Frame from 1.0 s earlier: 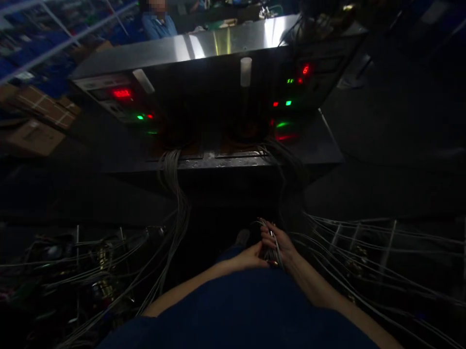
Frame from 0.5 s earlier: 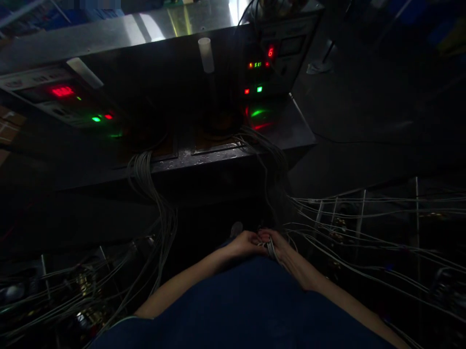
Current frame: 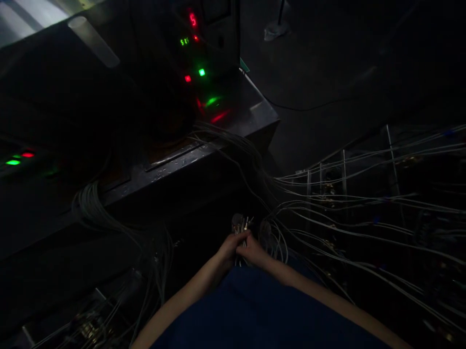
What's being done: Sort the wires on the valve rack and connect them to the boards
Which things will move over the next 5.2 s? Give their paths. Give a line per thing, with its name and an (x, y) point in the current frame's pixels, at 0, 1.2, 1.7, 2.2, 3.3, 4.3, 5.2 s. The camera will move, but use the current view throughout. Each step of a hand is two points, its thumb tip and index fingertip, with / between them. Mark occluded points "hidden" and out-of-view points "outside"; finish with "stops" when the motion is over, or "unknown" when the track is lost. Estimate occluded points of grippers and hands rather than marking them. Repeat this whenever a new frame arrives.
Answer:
bundle of grey wires with metal probe tips: (241, 242) (241, 270) (233, 276) (225, 230) (229, 200) (237, 192) (236, 197)
left hand: (251, 230)/(252, 237) (254, 289)/(257, 294) (251, 287)/(251, 282) (246, 239)/(240, 228) (250, 211)/(249, 203) (245, 202)/(250, 186) (242, 200)/(243, 186)

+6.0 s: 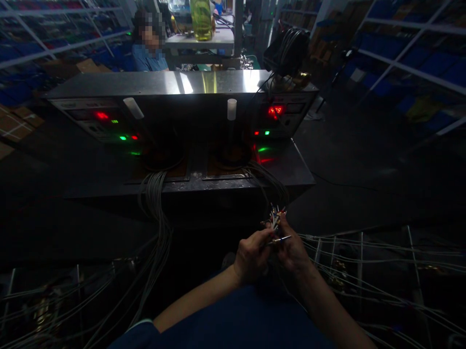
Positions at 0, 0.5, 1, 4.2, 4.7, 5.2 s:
bundle of grey wires with metal probe tips: (275, 226) (275, 225) (265, 226) (222, 190) (234, 166) (243, 150)
left hand: (273, 244)/(273, 228) (269, 234)/(268, 231) (262, 221)/(258, 217) (221, 166)/(223, 176) unknown
right hand: (280, 212)/(274, 217) (272, 221)/(272, 218) (260, 227)/(260, 220) unknown

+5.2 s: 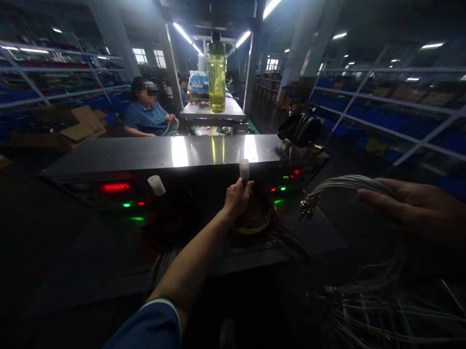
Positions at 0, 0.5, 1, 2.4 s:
bundle of grey wires with metal probe tips: (276, 224) (276, 201) (271, 224) (275, 229)
round yellow-rimmed lid with white-tipped handle: (249, 210) (227, 202) (235, 203) (243, 200)
left hand: (251, 182)/(250, 187) (218, 165)/(220, 178) (233, 169)/(232, 180) (239, 164)/(238, 171)

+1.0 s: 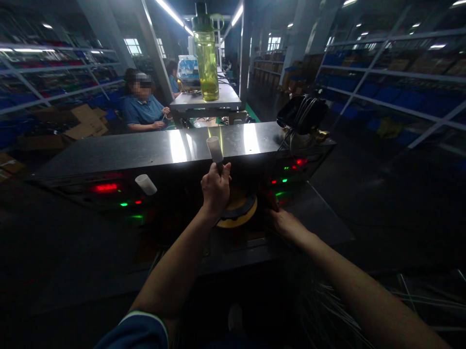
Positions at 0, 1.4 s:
left hand: (228, 162)/(228, 174) (234, 156)/(234, 164)
right hand: (273, 219)/(264, 212) (273, 209)/(269, 208)

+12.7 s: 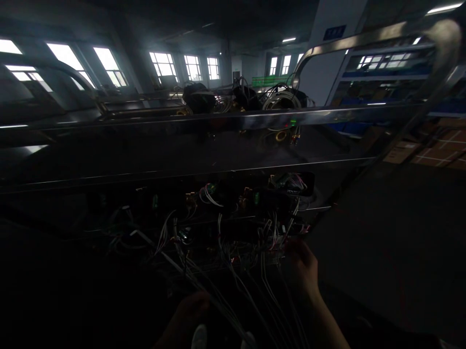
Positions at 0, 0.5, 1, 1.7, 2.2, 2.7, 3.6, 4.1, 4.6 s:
green circuit board: hidden hidden (255, 221) (263, 214) stops
right hand: (289, 245)/(286, 239) (266, 239)/(266, 242) (278, 230)/(280, 232) (272, 219)/(279, 216) stops

